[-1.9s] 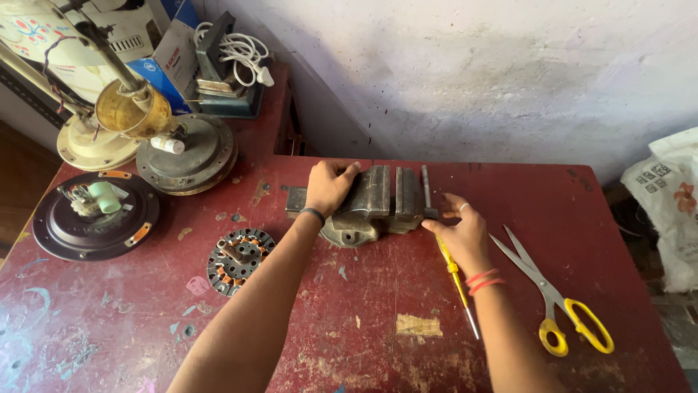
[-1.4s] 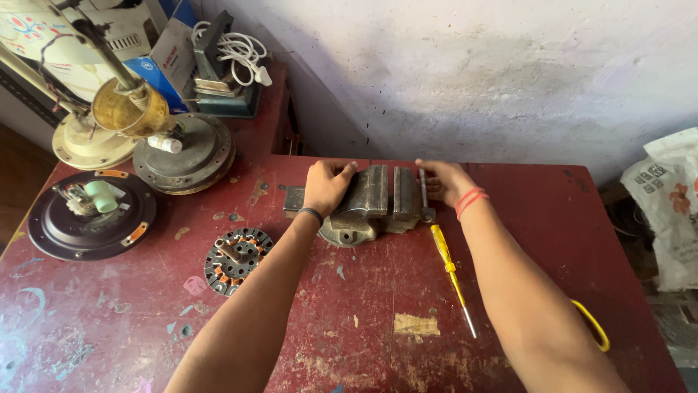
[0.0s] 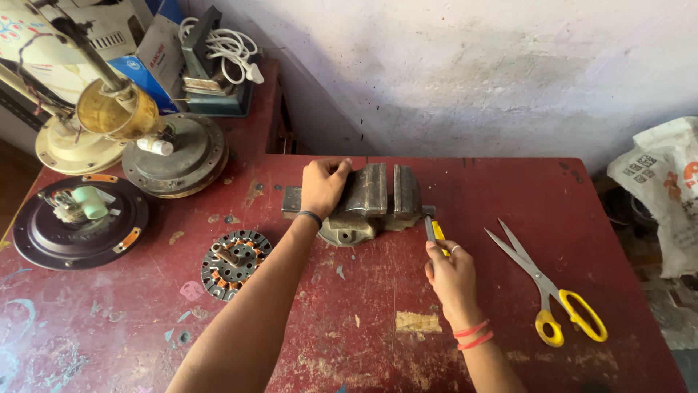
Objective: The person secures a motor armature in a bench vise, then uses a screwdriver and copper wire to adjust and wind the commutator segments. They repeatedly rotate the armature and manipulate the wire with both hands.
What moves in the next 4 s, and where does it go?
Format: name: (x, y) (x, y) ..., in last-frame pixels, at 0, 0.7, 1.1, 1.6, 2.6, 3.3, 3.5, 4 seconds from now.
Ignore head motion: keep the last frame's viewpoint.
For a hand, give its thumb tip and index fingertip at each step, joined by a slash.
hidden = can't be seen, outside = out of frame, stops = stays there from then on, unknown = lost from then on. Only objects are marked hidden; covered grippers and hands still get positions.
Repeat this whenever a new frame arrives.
steel vise handle rod: (430, 233) (425, 243) (425, 254) (427, 248) (426, 228) (424, 220) stops
yellow screwdriver: (441, 238) (441, 238) (441, 238) (441, 238) (441, 238) (448, 252) (475, 265) hidden
right hand: (430, 242)/(427, 245) (416, 269)/(428, 249) (424, 296)/(425, 258) (425, 287)/(433, 269) (418, 265)/(428, 239) (443, 252)/(446, 241) (466, 263)/(476, 247) (425, 255)/(422, 197)

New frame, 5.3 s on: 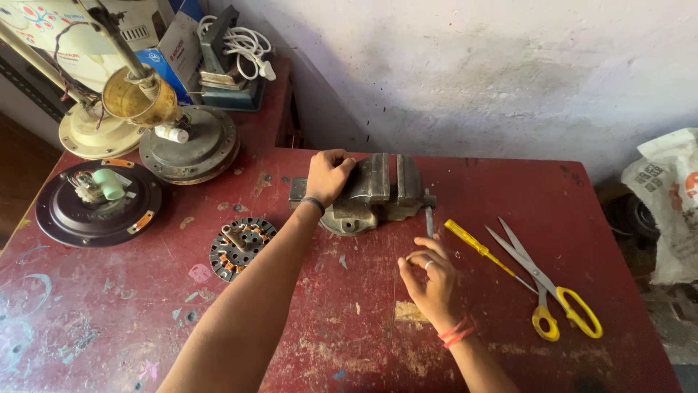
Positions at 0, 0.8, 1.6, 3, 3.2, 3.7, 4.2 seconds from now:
round motor armature with copper windings: (243, 249) (243, 249) (243, 249) (391, 278) (404, 266) (392, 249) (392, 234)
left hand: (351, 161)/(349, 167) (348, 169)/(350, 164) (170, 283)/(165, 270) (371, 288)/(368, 266) (386, 276)/(383, 258) (377, 261)/(376, 237) (388, 250)/(384, 226)
right hand: (401, 258)/(407, 268) (402, 269)/(403, 272) (349, 270)/(346, 270) (413, 287)/(392, 294) (420, 267)/(406, 269) (407, 247)/(385, 267) (406, 231)/(406, 244)

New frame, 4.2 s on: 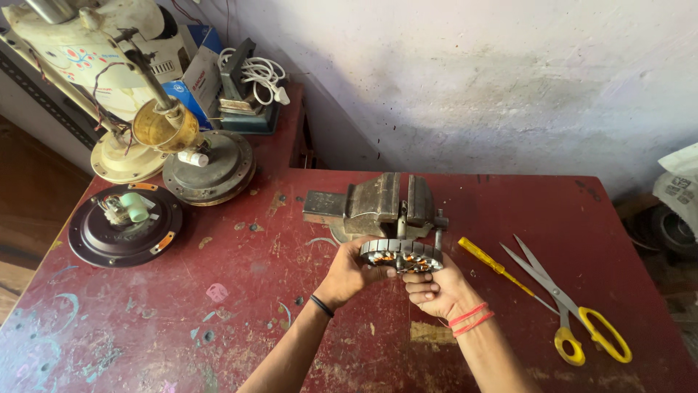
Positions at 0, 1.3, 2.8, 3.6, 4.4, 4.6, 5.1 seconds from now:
steel vise handle rod: (438, 236) (437, 265) (440, 194) (438, 198) (438, 204) (437, 203) (441, 251)
round motor armature with copper windings: (400, 255) (400, 235) stops
left hand: (395, 273)/(391, 249) (394, 240)/(392, 229) (394, 241)/(389, 232) (396, 244)/(391, 235) (392, 241)/(384, 233) stops
right hand: (415, 252)/(414, 266) (428, 298)/(438, 284) (439, 170)/(446, 159) (442, 181)/(440, 170) (440, 187)/(438, 177) (438, 186)/(437, 177) (445, 208)/(448, 200)

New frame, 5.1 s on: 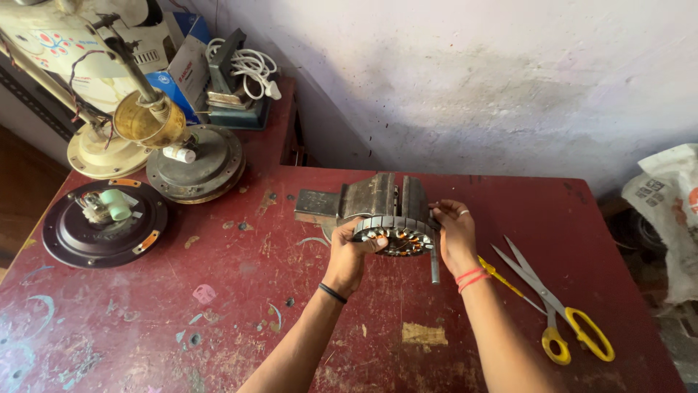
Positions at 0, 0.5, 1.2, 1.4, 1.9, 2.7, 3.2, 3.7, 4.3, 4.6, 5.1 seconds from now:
steel vise handle rod: (434, 251) (436, 258) (445, 223) (441, 192) (429, 201) (436, 216) hidden hidden (427, 196) (428, 209) (427, 257)
right hand: (439, 208)/(442, 200) (436, 250)/(447, 233) (452, 231)/(447, 214) (447, 169)/(451, 164) (426, 180)/(429, 169) (430, 198)/(444, 179) (375, 185)/(380, 175) (401, 153)/(400, 159) (427, 181)/(423, 168) (434, 188)/(428, 181) (438, 206)/(432, 205)

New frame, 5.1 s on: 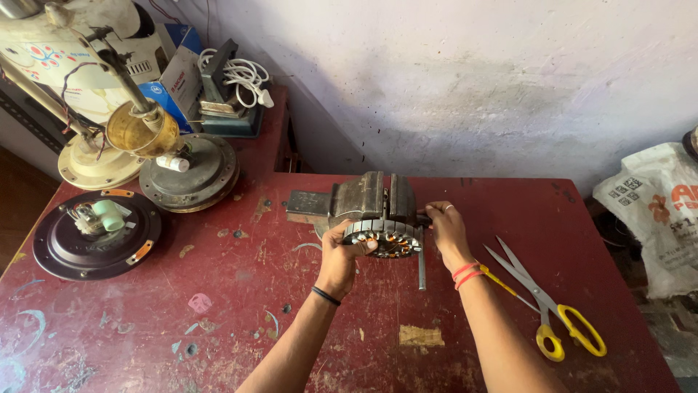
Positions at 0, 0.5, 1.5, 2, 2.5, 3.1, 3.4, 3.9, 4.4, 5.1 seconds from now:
steel vise handle rod: (421, 258) (427, 248) (418, 200) (420, 216) (426, 262) (433, 237) (434, 231) (423, 192) (421, 214) (423, 257)
right hand: (431, 207)/(424, 207) (423, 269)/(419, 254) (417, 179)/(419, 168) (419, 185)/(423, 180) (428, 217)/(437, 212) (438, 259)/(434, 239) (437, 243)/(435, 226) (418, 169)/(426, 159) (419, 188)/(421, 182) (419, 288)/(418, 269)

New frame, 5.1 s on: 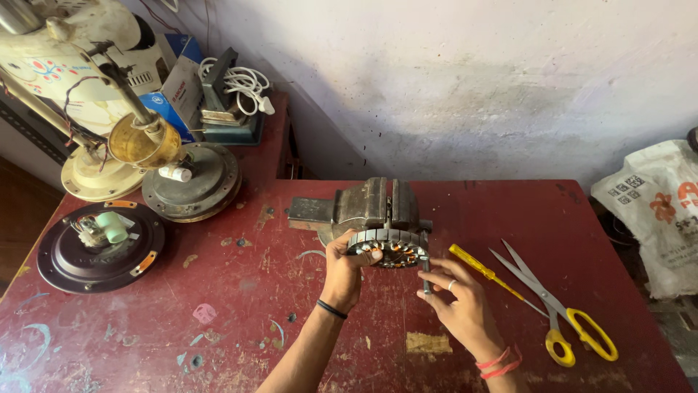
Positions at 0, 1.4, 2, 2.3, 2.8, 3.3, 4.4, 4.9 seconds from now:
steel vise handle rod: (426, 262) (420, 196) (420, 213) (428, 265) (426, 266) (432, 244) (435, 216) (436, 213)
right hand: (422, 294)/(421, 275) (416, 181)/(422, 178) (417, 192)/(415, 180) (431, 223)/(428, 214) (420, 300)/(423, 280) (428, 252)/(435, 235) (445, 217)/(416, 201) (446, 215)/(410, 203)

